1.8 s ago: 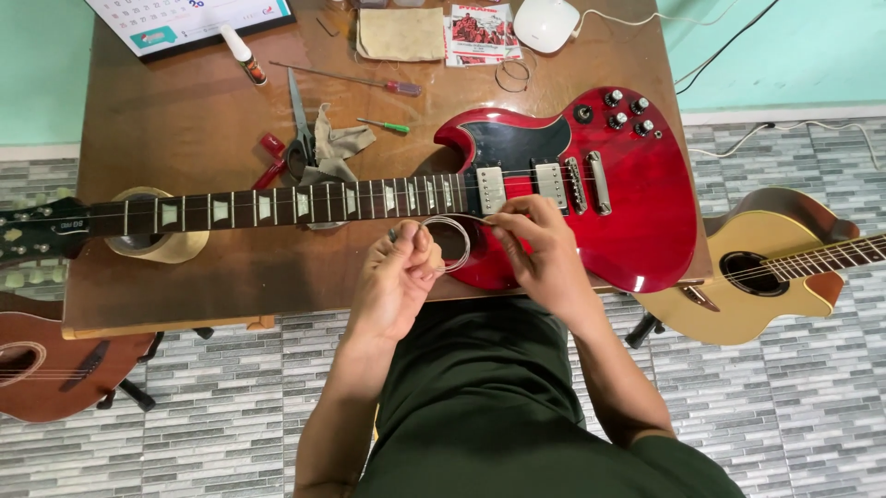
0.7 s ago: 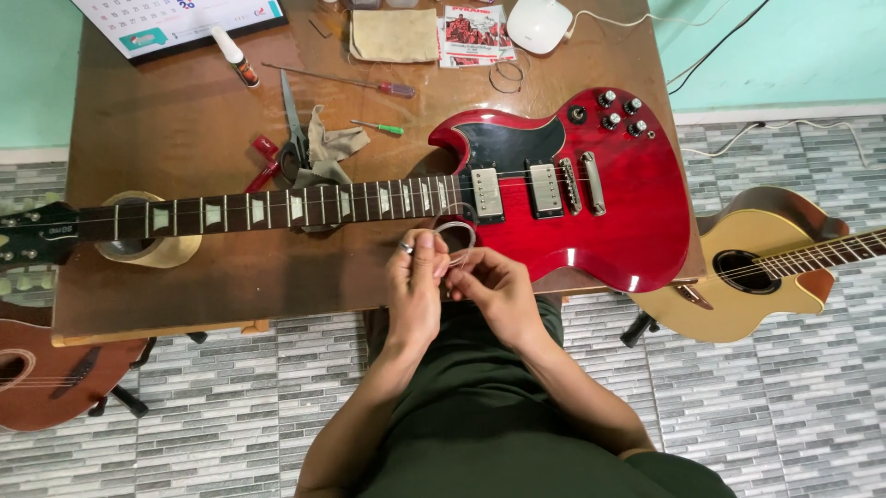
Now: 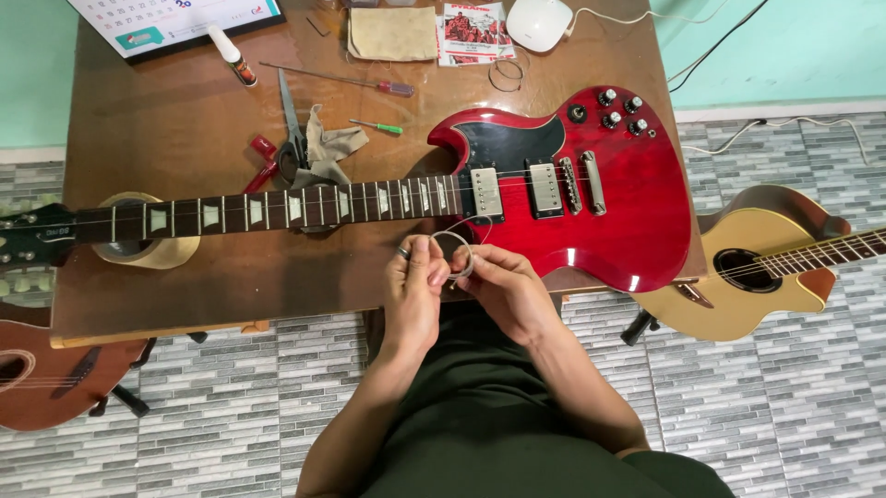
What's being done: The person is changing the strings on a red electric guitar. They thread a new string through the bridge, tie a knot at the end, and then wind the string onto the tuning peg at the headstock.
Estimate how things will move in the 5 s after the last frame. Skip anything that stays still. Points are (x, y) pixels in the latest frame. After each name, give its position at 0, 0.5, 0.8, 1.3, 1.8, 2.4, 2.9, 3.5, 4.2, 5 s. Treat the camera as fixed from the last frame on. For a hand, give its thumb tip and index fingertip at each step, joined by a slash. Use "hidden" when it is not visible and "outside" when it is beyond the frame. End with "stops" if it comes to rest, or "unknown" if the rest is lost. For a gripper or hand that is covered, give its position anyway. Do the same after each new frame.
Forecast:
coiled guitar string: (448, 256) (452, 253) (455, 253) (475, 261) (452, 255) (472, 270) (458, 258) (471, 265) (476, 273) (470, 267)
left hand: (420, 238)/(441, 252) (423, 240)/(441, 258) (426, 242)/(443, 259) (448, 260)/(466, 264) (435, 246)/(439, 233) (446, 252)/(452, 244) (434, 244)/(437, 237) (458, 257)/(471, 239) (455, 260)/(458, 246) (448, 258)/(450, 253)
right hand: (470, 255)/(455, 257) (492, 251)/(490, 223) (490, 245)/(480, 230) (486, 249)/(483, 249) (475, 262)/(472, 244) (491, 251)/(486, 245) (479, 275)/(476, 238) (483, 255)/(472, 251) (497, 261)/(502, 237) (497, 272)/(499, 237)

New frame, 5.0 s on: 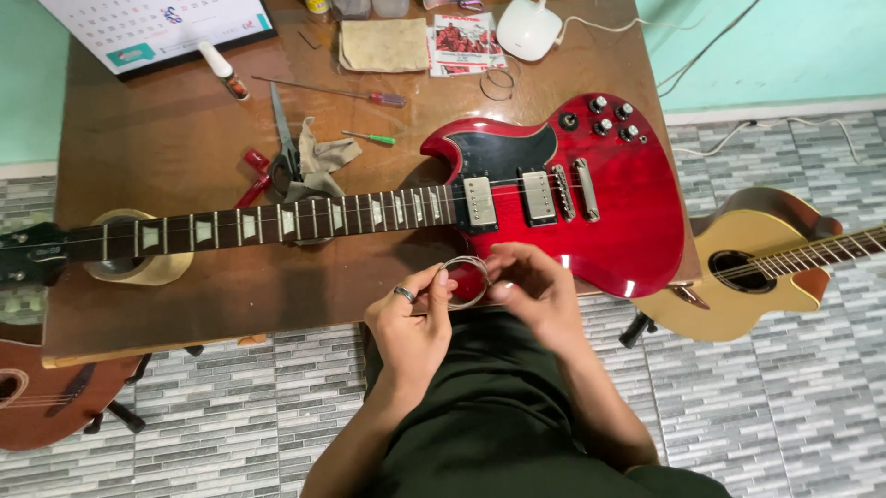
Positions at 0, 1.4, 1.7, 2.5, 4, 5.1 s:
coiled guitar string: (465, 281) (468, 295) (471, 302) (475, 299) (473, 279) (481, 270)
left hand: (443, 273)/(444, 268) (462, 284)/(458, 275) (457, 280)/(466, 301) (467, 284)/(470, 279) (463, 272)/(460, 265) (461, 284)/(469, 269)
right hand: (492, 285)/(494, 250) (480, 281)/(474, 281) (491, 273)/(491, 302) (492, 273)/(478, 278) (499, 274)/(490, 275) (517, 259)/(497, 269)

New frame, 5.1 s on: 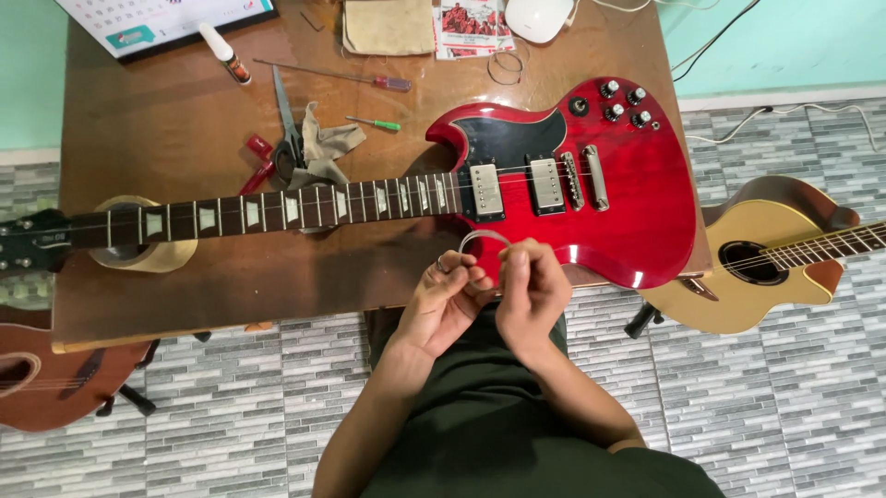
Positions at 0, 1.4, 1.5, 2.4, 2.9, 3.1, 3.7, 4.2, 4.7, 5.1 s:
coiled guitar string: (486, 259) (489, 218) (518, 168) (502, 63) stops
guitar tuning peg: hidden hidden hidden hidden (29, 144) (35, 158) outside (27, 190) (27, 195) (22, 204)
left hand: (465, 272)/(474, 257) (442, 276)/(435, 253) (434, 278)/(436, 263) (372, 251)/(378, 247) outside/(3, 116) (65, 155)/(16, 150) (8, 205)/outside (45, 189)/outside (46, 188)/(50, 203) (69, 196)/(66, 215)
right hand: (523, 247)/(502, 258) (509, 211)/(507, 215) (532, 165)/(533, 168) (586, 119)/(593, 118) (499, 235)/(509, 210) (492, 227)/(495, 219) (468, 203)/(469, 192) (466, 198)/(466, 192) (480, 203)/(480, 195) (472, 204)/(475, 195)

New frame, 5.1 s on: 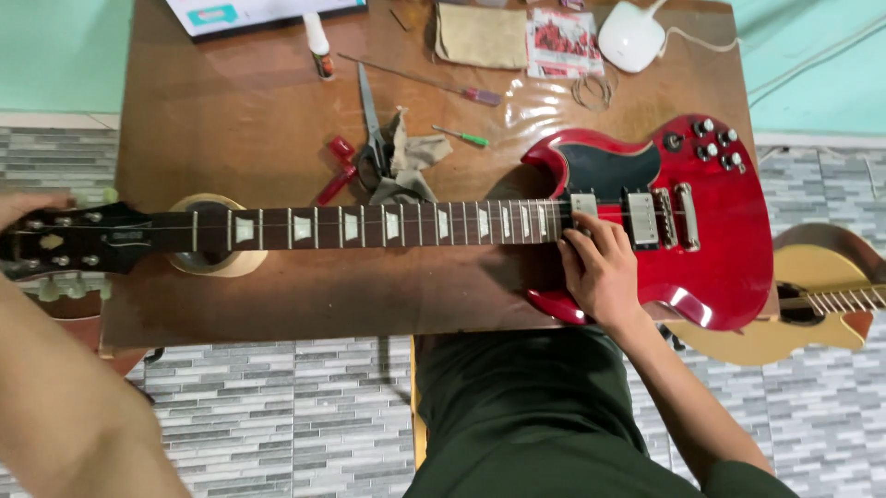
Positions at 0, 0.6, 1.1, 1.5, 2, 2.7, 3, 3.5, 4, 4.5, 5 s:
guitar tuning peg: (44, 199) (43, 215) (46, 212) (44, 213) (44, 208) (40, 211) (44, 208) (44, 214) (50, 195) (24, 211) (49, 193)
left hand: (96, 193)/(90, 213) (83, 207)/(58, 232) (80, 207)/(18, 214) (55, 199)/(48, 215) (64, 207)/(39, 207) (75, 200)/(70, 225) (76, 201)/(38, 204) (68, 202)/(39, 223) (70, 188)/(7, 187) (29, 209)/(56, 203) (81, 193)/(7, 185)
right hand: (563, 242)/(567, 234) (553, 240)/(555, 231) (554, 237)/(556, 229) stops

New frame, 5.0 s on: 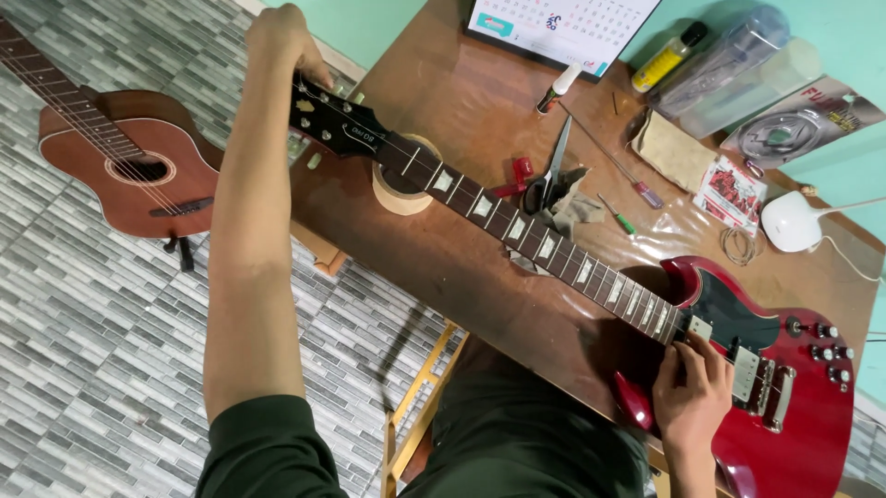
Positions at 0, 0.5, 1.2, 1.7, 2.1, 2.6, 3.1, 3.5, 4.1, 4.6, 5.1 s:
left hand: (332, 87)/(291, 51) (332, 87)/(301, 64) (333, 88)/(306, 69) (332, 82)/(305, 71) (328, 85)/(301, 65) (330, 85)/(290, 57) (331, 88)/(290, 60) (335, 86)/(313, 77) (326, 84)/(304, 60) (317, 81)/(304, 63) (323, 86)/(303, 71)

